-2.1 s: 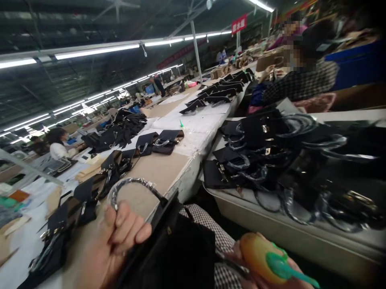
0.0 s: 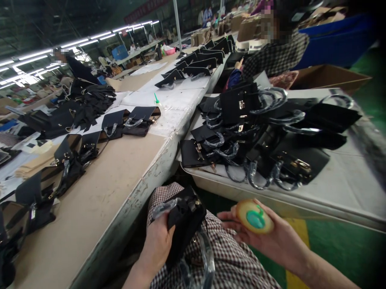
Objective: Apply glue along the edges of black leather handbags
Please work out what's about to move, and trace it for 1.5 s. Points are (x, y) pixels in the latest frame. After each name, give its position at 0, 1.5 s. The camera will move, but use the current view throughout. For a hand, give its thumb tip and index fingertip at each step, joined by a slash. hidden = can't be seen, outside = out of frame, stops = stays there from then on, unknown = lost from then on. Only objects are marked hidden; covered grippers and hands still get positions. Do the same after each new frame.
black leather handbag: (184, 223) (163, 240)
amber glue bottle with green nozzle: (253, 217) (197, 215)
left hand: (172, 219)/(175, 212) (163, 240)/(167, 236)
right hand: (250, 203)/(230, 214) (195, 199)/(189, 208)

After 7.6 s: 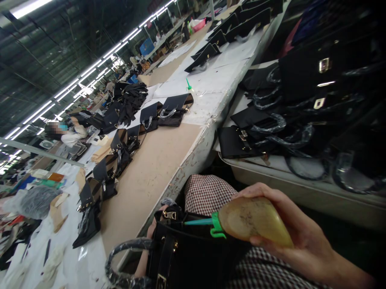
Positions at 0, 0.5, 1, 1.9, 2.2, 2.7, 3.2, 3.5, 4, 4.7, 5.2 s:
black leather handbag: hidden hidden (195, 246) (196, 242) (196, 245) (198, 243) (187, 229) (195, 230) (195, 228) (196, 232) (196, 232)
amber glue bottle with green nozzle: (250, 222) (251, 245) (263, 195) (242, 192) (249, 199) (256, 211) (267, 194) (264, 195) (243, 189) (248, 198) (248, 200)
right hand: (251, 235)/(248, 196) (270, 263)/(255, 227) (262, 196)/(257, 179) (238, 198)/(235, 181) (243, 206)/(240, 188) (253, 219)/(245, 201) (262, 191)/(261, 187) (263, 197)/(261, 183) (239, 191)/(239, 179) (242, 196)/(244, 189) (242, 201)/(244, 190)

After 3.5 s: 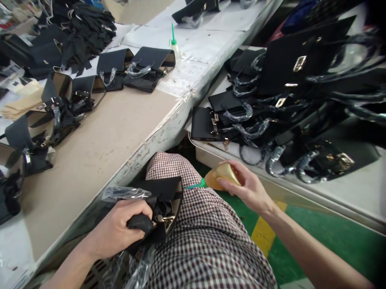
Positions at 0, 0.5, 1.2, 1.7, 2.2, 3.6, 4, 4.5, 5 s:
black leather handbag: (148, 210) (148, 208) (149, 211) (149, 211) (150, 211) (149, 211) (151, 210) (146, 208) (138, 231)
amber glue bottle with green nozzle: (220, 177) (204, 170) (206, 179) (205, 180) (207, 184) (206, 201) (211, 187) (224, 191) (245, 223)
left hand: (135, 227)/(146, 225) (134, 230)/(143, 229) (142, 238)/(150, 240) (140, 238)/(149, 239) (138, 236)/(147, 236) (137, 234)/(145, 232) (138, 233)/(145, 233) (131, 218)/(138, 217) (101, 215)/(101, 204)
right hand: (219, 179)/(221, 166) (199, 172)/(202, 160) (201, 177)/(204, 169) (200, 181)/(204, 171) (204, 179)/(205, 178) (204, 196)/(202, 194) (206, 184)/(208, 178) (225, 185)/(221, 186) (244, 204)/(222, 223)

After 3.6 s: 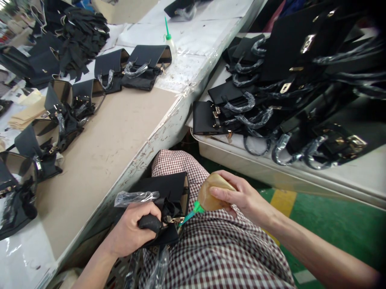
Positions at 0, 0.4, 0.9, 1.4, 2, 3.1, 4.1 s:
black leather handbag: (158, 207) (160, 206) (155, 204) (150, 226) (167, 224) (153, 219) (157, 229)
amber glue bottle with green nozzle: (214, 193) (218, 180) (231, 182) (256, 211) (230, 208) (234, 171) (225, 173)
left hand: (149, 229)/(156, 227) (150, 228)/(156, 228) (142, 214)/(148, 213) (113, 213)/(112, 203) (142, 245)/(141, 208) (125, 193)/(125, 183) (134, 198)/(139, 185)
right hand: (212, 188)/(209, 186) (212, 177)/(214, 171) (232, 176)/(228, 177) (253, 193)/(232, 213) (230, 188)/(216, 194) (245, 162)/(229, 158) (229, 170)/(220, 155)

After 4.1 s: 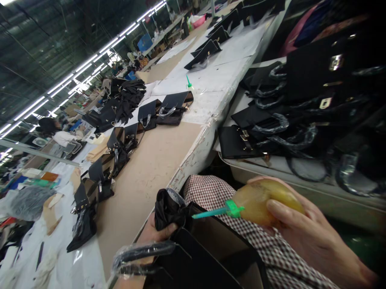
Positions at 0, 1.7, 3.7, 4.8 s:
black leather handbag: (202, 257) (198, 252) hidden (203, 249)
amber glue bottle with green nozzle: (264, 203) (258, 199) (268, 205) (246, 197)
left hand: (179, 221)/(179, 210) (168, 202)/(167, 194) unknown
right hand: (267, 199)/(255, 184) (260, 207)/(251, 173) (261, 214)/(261, 182) (240, 204)/(238, 184)

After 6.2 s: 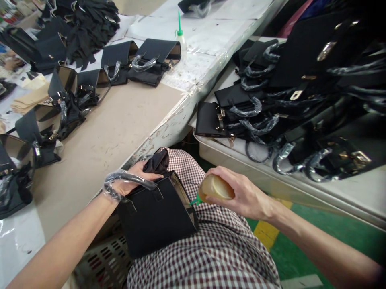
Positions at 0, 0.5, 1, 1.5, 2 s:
black leather handbag: (157, 215) (156, 215) (156, 214) (152, 222) (142, 218)
amber glue bottle with green nozzle: (214, 189) (219, 187) (230, 186) (194, 140) (144, 112)
left hand: (164, 176)/(166, 165) (160, 186)/(160, 175) (155, 216)/(152, 197) (145, 229)/(140, 207) (133, 227)/(125, 210)
right hand: (208, 198)/(207, 181) (213, 185)/(214, 180) (232, 183)/(229, 176) (196, 146)/(187, 134) (144, 118)/(142, 103)

